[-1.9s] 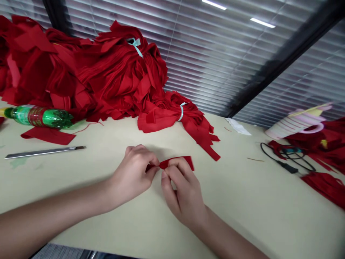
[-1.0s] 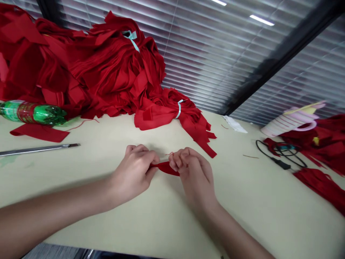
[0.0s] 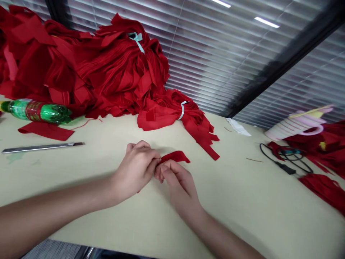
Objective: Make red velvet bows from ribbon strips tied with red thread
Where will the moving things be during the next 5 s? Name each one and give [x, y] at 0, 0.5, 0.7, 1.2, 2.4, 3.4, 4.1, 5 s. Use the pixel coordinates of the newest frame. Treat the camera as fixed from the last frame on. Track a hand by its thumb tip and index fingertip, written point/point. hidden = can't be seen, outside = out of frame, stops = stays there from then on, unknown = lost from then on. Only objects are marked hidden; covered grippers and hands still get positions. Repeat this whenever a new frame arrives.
left hand: [153, 159]/[158, 169] [158, 160]/[165, 166] [164, 163]/[167, 161] [167, 165]/[169, 161] [165, 161]/[170, 159] [167, 161]/[167, 161] [164, 159]/[163, 158] [162, 163]/[162, 159]
right hand: [164, 167]/[164, 180] [167, 163]/[167, 174] [171, 163]/[172, 176] [173, 168]/[173, 180] [170, 160]/[170, 172] [171, 163]/[182, 178] [169, 162]/[171, 172] [168, 163]/[168, 166]

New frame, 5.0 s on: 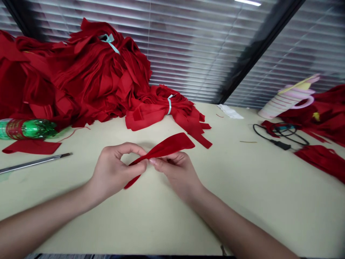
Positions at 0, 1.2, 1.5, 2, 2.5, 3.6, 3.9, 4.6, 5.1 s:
left hand: [146, 160]/[146, 156] [150, 163]/[156, 160] [148, 164]/[152, 161] [151, 163]/[158, 161] [141, 157]/[149, 153] [142, 156]/[143, 161] [143, 157]/[146, 158] [141, 162]/[144, 133] [142, 157]/[147, 158]
right hand: [150, 160]/[151, 163] [153, 157]/[153, 162] [152, 161]/[152, 164] [153, 160]/[157, 163] [177, 137]/[179, 147] [150, 153]/[152, 164] [158, 166]/[151, 165] [147, 154]/[144, 163] [152, 172]/[145, 177]

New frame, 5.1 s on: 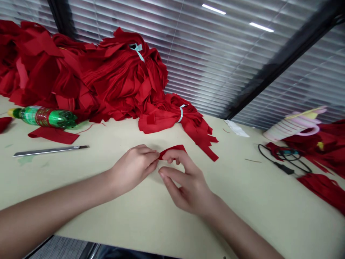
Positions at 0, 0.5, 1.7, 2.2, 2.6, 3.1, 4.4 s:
red velvet ribbon bow: [162, 155] [162, 153] [166, 159] [166, 162] [165, 166] [166, 168] [154, 173]
left hand: [158, 160]/[161, 162] [159, 156]/[165, 157] [166, 161]/[176, 161] [166, 164]/[171, 166] [166, 167]/[172, 166] [167, 169]/[172, 168] [159, 174]/[160, 170]
right hand: [168, 175]/[162, 179] [174, 175]/[171, 181] [168, 167]/[167, 173] [168, 170]/[170, 178] [169, 172]/[171, 180] [171, 173]/[174, 181] [168, 176]/[170, 186]

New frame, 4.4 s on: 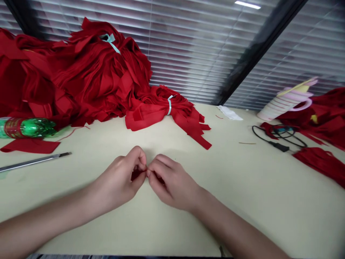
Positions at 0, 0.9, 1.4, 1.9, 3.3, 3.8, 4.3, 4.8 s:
red velvet ribbon bow: [138, 172] [153, 169] [148, 155] [146, 153] [149, 156] [146, 156] [145, 158] [149, 167]
left hand: [145, 172]/[144, 168] [142, 167]/[140, 172] [144, 155]/[132, 160] [145, 153]/[127, 158] [150, 154]/[151, 159] [150, 151]/[149, 158] [146, 152]/[145, 157] [147, 161]/[149, 165]
right hand: [153, 173]/[155, 184] [155, 163]/[153, 171] [151, 173]/[142, 176] [150, 160]/[147, 166] [156, 157]/[156, 162] [155, 158]/[155, 166] [153, 160]/[153, 169] [159, 158]/[160, 164]

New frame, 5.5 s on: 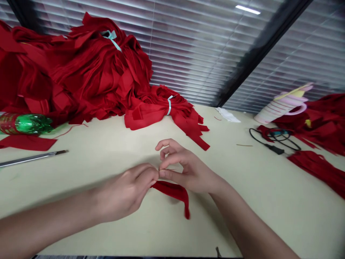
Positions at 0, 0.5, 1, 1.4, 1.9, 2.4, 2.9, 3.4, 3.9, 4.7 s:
red velvet ribbon bow: [157, 185] [151, 174] [150, 169] [145, 162] [143, 164] [141, 163] [146, 164] [154, 188] [153, 176] [144, 165]
thin tying thread: [159, 173] [152, 168] [149, 170] [146, 172] [145, 170] [145, 169] [151, 171] [157, 174] [153, 166] [148, 176]
left hand: [147, 182]/[153, 190] [146, 169]/[149, 174] [144, 164]/[148, 168] [144, 157]/[144, 160] [145, 158]/[146, 159] [148, 153]/[145, 159] [148, 155]/[148, 161] [149, 177]/[156, 184] [146, 173]/[155, 174] [144, 157]/[144, 162]
right hand: [162, 172]/[161, 178] [158, 171]/[154, 179] [155, 174]/[144, 178] [157, 176]/[145, 180] [151, 180]/[143, 182] [153, 175]/[152, 178] [155, 163]/[154, 168] [157, 178]/[159, 181] [161, 166]/[156, 171] [156, 173]/[152, 179]

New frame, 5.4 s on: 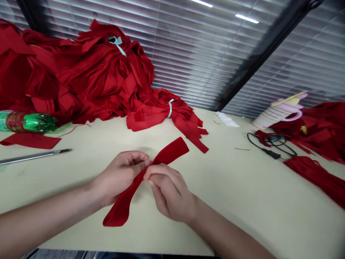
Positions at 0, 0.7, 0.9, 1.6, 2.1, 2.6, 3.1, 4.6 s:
red velvet ribbon bow: [146, 171] [147, 165] [146, 169] [152, 168] [154, 164] [150, 156] [162, 193] [153, 168]
thin tying thread: hidden hidden hidden hidden hidden [159, 161] [164, 157] [152, 168]
left hand: [154, 163]/[150, 167] [151, 162]/[150, 161] [150, 166]/[145, 167] [150, 165]/[152, 163] [155, 167]/[156, 175] [152, 154]/[151, 171] [157, 192]/[154, 199] [150, 171]/[151, 177]
right hand: [155, 180]/[146, 184] [156, 178]/[148, 184] [153, 184]/[147, 190] [158, 183]/[153, 193] [160, 180]/[156, 189] [159, 165]/[160, 173] [164, 159]/[166, 166] [158, 169]/[156, 174]

